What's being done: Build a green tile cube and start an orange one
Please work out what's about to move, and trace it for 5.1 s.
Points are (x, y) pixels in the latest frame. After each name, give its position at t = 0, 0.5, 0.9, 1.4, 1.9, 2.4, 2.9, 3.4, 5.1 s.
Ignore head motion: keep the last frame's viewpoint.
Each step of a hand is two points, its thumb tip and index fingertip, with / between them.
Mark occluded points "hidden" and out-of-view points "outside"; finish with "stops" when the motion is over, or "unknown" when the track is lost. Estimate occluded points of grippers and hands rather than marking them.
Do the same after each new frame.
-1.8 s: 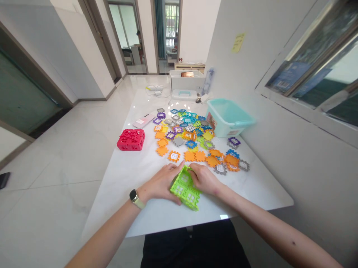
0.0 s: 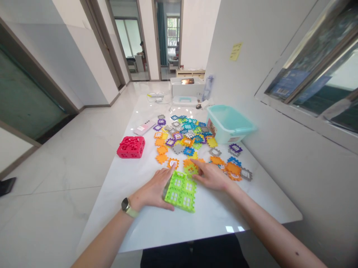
green tile cube assembly: (181, 191) (181, 190) (182, 192) (182, 193) (182, 190) (180, 203) (184, 203) (187, 209) (185, 203)
green square tile: (191, 169) (194, 174) (189, 177) (189, 178) (190, 178) (181, 185) (186, 185) hidden hidden
green square tile: hidden hidden hidden hidden hidden (198, 145) (206, 169) (192, 187) hidden
left hand: (174, 214)/(175, 164) (176, 213)/(174, 163) (177, 211)/(180, 168) (177, 211)/(181, 169) (174, 216)/(177, 166) (165, 223)/(176, 174) (174, 219)/(182, 178) (179, 229)/(188, 179) (177, 222)/(185, 177)
right hand: (194, 175)/(190, 161) (193, 176)/(194, 178) (191, 180)/(194, 182) (183, 178)/(193, 183) (194, 161)/(194, 156) (196, 147)/(199, 145) (204, 168)/(205, 169) (192, 187)/(197, 194) (199, 133)/(195, 129)

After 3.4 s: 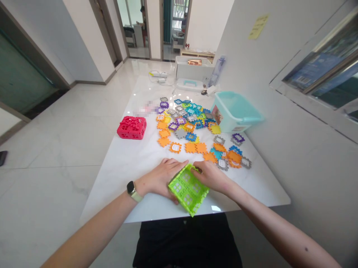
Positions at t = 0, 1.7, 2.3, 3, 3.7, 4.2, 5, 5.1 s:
green tile cube assembly: (189, 189) (188, 183) (185, 173) (187, 175) (187, 176) (185, 161) (187, 164) (186, 165)
green square tile: hidden (203, 117) (210, 125) (195, 160) (190, 160) hidden hidden hidden
left hand: (180, 206)/(191, 162) (179, 200)/(188, 160) (179, 193)/(183, 153) (181, 191)/(188, 155) (182, 192)/(188, 156) (175, 170)/(182, 152) (189, 171)/(185, 156) (193, 173)/(185, 157)
right hand: (194, 170)/(199, 177) (204, 119)/(200, 115) (208, 128)/(206, 127) (197, 161)/(198, 165) (194, 163)/(193, 162) (201, 150)/(191, 143) (198, 164)/(193, 153) (196, 164)/(191, 155)

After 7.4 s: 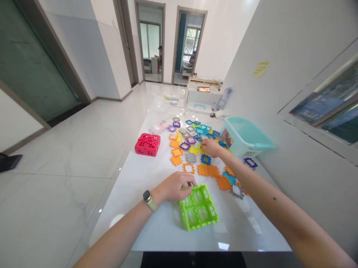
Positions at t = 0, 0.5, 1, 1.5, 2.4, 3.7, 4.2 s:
green tile cube assembly: (198, 208) (191, 210) (199, 199) (204, 198) (201, 189) (200, 194) (208, 196)
green window tile: (200, 146) (201, 145) (202, 148) (207, 142) (209, 163) (195, 179) (197, 185)
left hand: (190, 190)/(196, 190) (188, 189)/(195, 184) (191, 184)/(193, 179) (191, 184)/(195, 176) (192, 181)/(193, 168) (193, 180)/(193, 171) (192, 188)/(191, 181)
right hand: (204, 147)/(200, 149) (200, 149)/(201, 145) (200, 152)/(200, 147) (209, 140)/(206, 138) (208, 173)/(206, 164) (199, 189)/(195, 185) (204, 196)/(197, 178)

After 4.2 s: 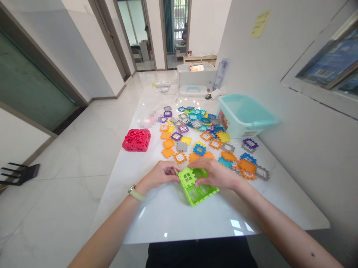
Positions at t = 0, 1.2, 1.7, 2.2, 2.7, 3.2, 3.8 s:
green tile cube assembly: (199, 187) (194, 180) (194, 181) (188, 171) (187, 176) (188, 182) (186, 172)
green window tile: (187, 177) (185, 172) (185, 172) (179, 164) (176, 170) (180, 182) (180, 176)
green window tile: hidden hidden (188, 114) (186, 115) (198, 122) (199, 122) (206, 153)
left hand: (182, 181)/(183, 173) (187, 183)/(187, 165) (189, 181)/(190, 166) (182, 170)/(182, 158) (183, 176)/(181, 162) (181, 202)/(185, 163) (182, 193)/(181, 155)
right hand: (194, 187)/(187, 170) (192, 171)/(188, 157) (191, 116)/(186, 114) (188, 120)/(188, 119) (203, 118)/(200, 117) (201, 129)/(196, 120) (206, 148)/(205, 146)

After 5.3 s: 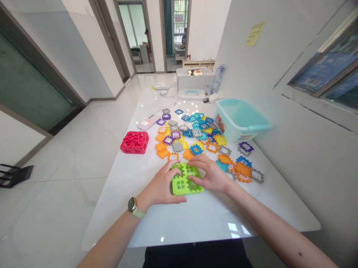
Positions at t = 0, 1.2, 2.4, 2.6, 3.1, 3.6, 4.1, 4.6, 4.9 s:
green tile cube assembly: (187, 179) (187, 179) (182, 174) (183, 175) (181, 175) (180, 171) (173, 166) (180, 170) (167, 158)
green window tile: (191, 170) (192, 169) (190, 176) (191, 176) (189, 179) (188, 174) hidden hidden hidden
left hand: (186, 202)/(182, 177) (185, 200)/(181, 179) (177, 191)/(176, 161) (177, 200)/(175, 159) (175, 196)/(171, 157) (175, 193)/(170, 156) (160, 170)/(162, 151) (174, 190)/(170, 155) (160, 165)/(155, 145)
right hand: (190, 177)/(186, 166) (193, 178)/(188, 167) (198, 192)/(188, 157) (195, 189)/(187, 157) (195, 191)/(188, 156) (194, 187)/(188, 156) (196, 174)/(189, 159) (191, 179)/(188, 157) (192, 173)/(190, 155)

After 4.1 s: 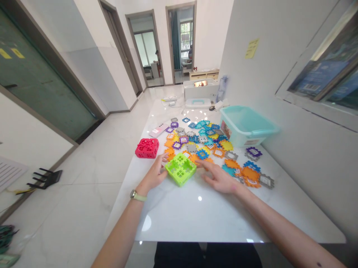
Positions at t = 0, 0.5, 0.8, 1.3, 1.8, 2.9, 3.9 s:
green tile cube assembly: (181, 169) (187, 173) (176, 161) (159, 150) (135, 156) (139, 172) (140, 168)
left hand: (169, 172)/(171, 155) (182, 192)/(178, 159) (169, 167)/(165, 150) (144, 154)/(167, 151) (121, 165)/(121, 150) (148, 184)/(149, 170) (178, 162)/(176, 151)
right hand: (203, 177)/(195, 163) (198, 182)/(195, 161) (199, 176)/(197, 159) (203, 166)/(201, 164) (204, 166)/(201, 162) (204, 166)/(201, 164) (209, 167)/(201, 163)

